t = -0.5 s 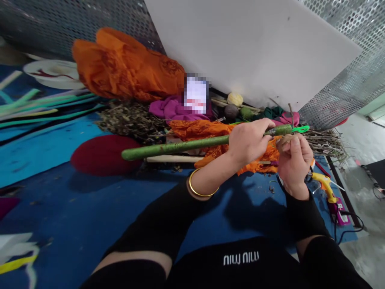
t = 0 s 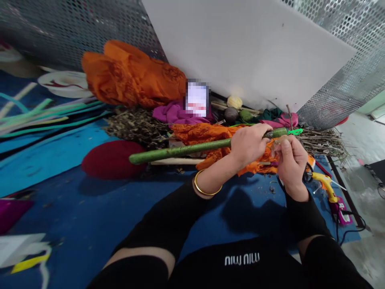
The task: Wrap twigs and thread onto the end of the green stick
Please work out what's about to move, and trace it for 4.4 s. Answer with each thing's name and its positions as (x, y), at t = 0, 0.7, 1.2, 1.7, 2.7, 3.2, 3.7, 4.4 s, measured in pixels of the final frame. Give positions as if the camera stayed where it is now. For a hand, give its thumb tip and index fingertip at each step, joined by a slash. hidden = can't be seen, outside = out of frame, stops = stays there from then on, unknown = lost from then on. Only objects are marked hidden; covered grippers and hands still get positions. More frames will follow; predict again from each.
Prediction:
green yarn-wrapped stick with plastic loop: (217, 144) (215, 147) (217, 152) (217, 152) (219, 152) (220, 152) (222, 149) (219, 142)
small bundle of brown twine: (278, 148) (289, 131) (289, 128) (293, 128) (287, 128) (309, 127) (306, 132) (301, 139)
left hand: (265, 137)/(271, 130) (264, 141)/(273, 133) (267, 146)/(269, 135) (268, 144)/(271, 136) (271, 144)/(276, 140) (269, 145)/(275, 139) (271, 144)/(277, 137) (266, 134)/(273, 126)
right hand: (284, 140)/(276, 153) (283, 138)/(278, 147) (284, 134)/(278, 144) (287, 133)/(283, 143) (281, 135)/(280, 145) (308, 126)/(302, 139) (297, 128)/(297, 134) (294, 148)/(283, 155)

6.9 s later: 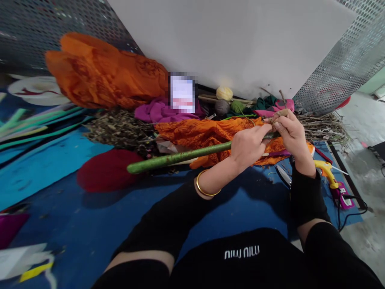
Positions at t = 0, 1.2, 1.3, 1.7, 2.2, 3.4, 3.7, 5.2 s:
green yarn-wrapped stick with plastic loop: (213, 149) (209, 142) (210, 142) (208, 139) (207, 139) (211, 141) (211, 140) (210, 145)
small bundle of brown twine: (282, 115) (288, 117) (287, 118) (282, 138) (292, 127) (283, 141) (278, 138) (286, 123)
left hand: (264, 138)/(270, 130) (264, 131)/(270, 121) (263, 131)/(270, 121) (261, 125)/(267, 117) (260, 125)/(267, 117) (260, 130)/(267, 119) (259, 130)/(265, 122) (261, 139)/(266, 133)
right hand: (273, 122)/(272, 132) (284, 125)/(281, 122) (277, 129)/(273, 122) (275, 137)/(282, 150) (277, 129)/(282, 126) (294, 118)/(280, 135) (287, 122)/(274, 139) (289, 133)/(280, 144)

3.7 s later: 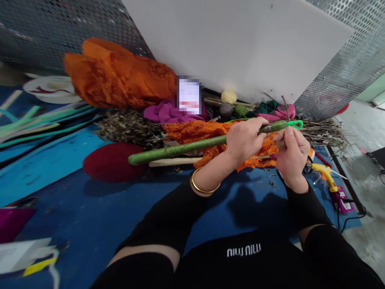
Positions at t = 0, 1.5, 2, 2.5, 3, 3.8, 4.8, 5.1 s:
green yarn-wrapped stick with plastic loop: (215, 141) (215, 146) (215, 150) (216, 150) (216, 147) (215, 142) stops
small bundle of brown twine: (281, 140) (288, 127) (282, 127) (280, 128) (305, 120) hidden (281, 140) (276, 143)
left hand: (261, 133)/(267, 126) (263, 141)/(268, 136) (263, 145)/(266, 134) (263, 144)/(274, 136) (262, 139)/(270, 130) (260, 133)/(270, 123) stops
right hand: (290, 126)/(276, 141) (291, 136)/(282, 146) (281, 129)/(279, 141) (277, 128)/(278, 141) (307, 117)/(303, 131) (274, 132)/(270, 129) (286, 131)/(278, 149) (281, 132)/(273, 148)

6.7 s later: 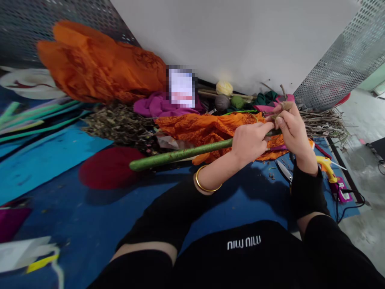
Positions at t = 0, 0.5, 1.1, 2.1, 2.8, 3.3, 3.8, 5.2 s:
green yarn-wrapped stick with plastic loop: (213, 146) (214, 141) (213, 136) (211, 133) (210, 135) (209, 138) (213, 143) (211, 136)
small bundle of brown twine: (283, 110) (315, 117) hidden (279, 132) (298, 123) (287, 116) (284, 111) hidden
left hand: (264, 136)/(273, 128) (264, 130)/(273, 121) (260, 124)/(271, 112) (259, 119)/(265, 110) (259, 123)/(267, 114) (260, 127)/(269, 118) (264, 134)/(272, 128) (261, 123)/(271, 112)
right hand: (274, 118)/(275, 127) (321, 103)/(314, 116) (269, 127)/(268, 129) (290, 117)/(279, 136) (297, 126)/(290, 142) (286, 128)/(279, 136) (278, 121)/(277, 133) (277, 118)/(274, 119)

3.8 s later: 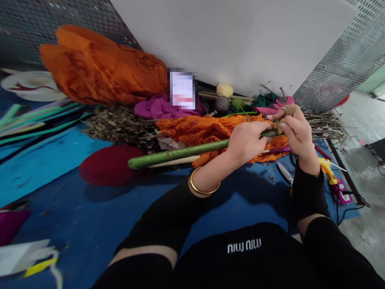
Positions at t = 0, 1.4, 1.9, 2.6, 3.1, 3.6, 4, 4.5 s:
green yarn-wrapped stick with plastic loop: (213, 145) (211, 138) (207, 136) (209, 137) (210, 140) (209, 143) (212, 147) (213, 146)
small bundle of brown twine: (284, 113) hidden (295, 120) (281, 140) (299, 126) (288, 123) (285, 116) (289, 117)
left hand: (265, 136)/(272, 130) (262, 125)/(271, 114) (258, 122)/(268, 110) (263, 124)/(269, 114) (262, 129)/(270, 120) (264, 134)/(270, 128) (264, 137)/(268, 127) (266, 135)/(272, 132)
right hand: (278, 123)/(277, 135) (277, 120)/(274, 121) (297, 130)/(284, 141) (289, 126)/(280, 142) (300, 132)/(285, 139) (285, 138)/(276, 143) (281, 123)/(277, 134) (290, 116)/(284, 129)

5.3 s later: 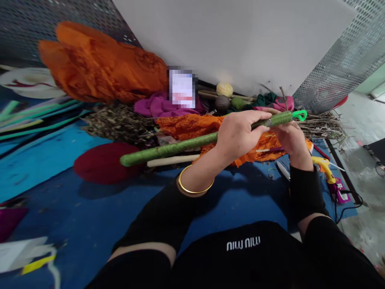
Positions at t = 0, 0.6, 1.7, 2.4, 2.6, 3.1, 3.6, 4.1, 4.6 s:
green yarn-wrapped stick with plastic loop: (212, 137) (207, 134) (208, 140) (207, 138) (209, 139) (208, 147) (211, 153) (211, 153) (215, 145)
small bundle of brown twine: (284, 123) (281, 128) (299, 120) (296, 130) (286, 124) (274, 121) (272, 126) (273, 125) (289, 118)
left hand: (262, 126)/(272, 117) (258, 121)/(266, 111) (262, 131)/(266, 122) (257, 125)/(263, 118) (259, 128)/(265, 122) (263, 141)/(270, 138) (263, 146)/(269, 138) (265, 146)/(272, 137) (265, 137)/(270, 131)
right hand: (274, 118)/(271, 126) (290, 122)/(278, 137) (297, 122)/(283, 132) (295, 136)/(288, 147) (281, 136)/(275, 145) (272, 129)/(267, 136) (270, 128)/(275, 139) (270, 125)/(279, 138) (289, 112)/(290, 123)

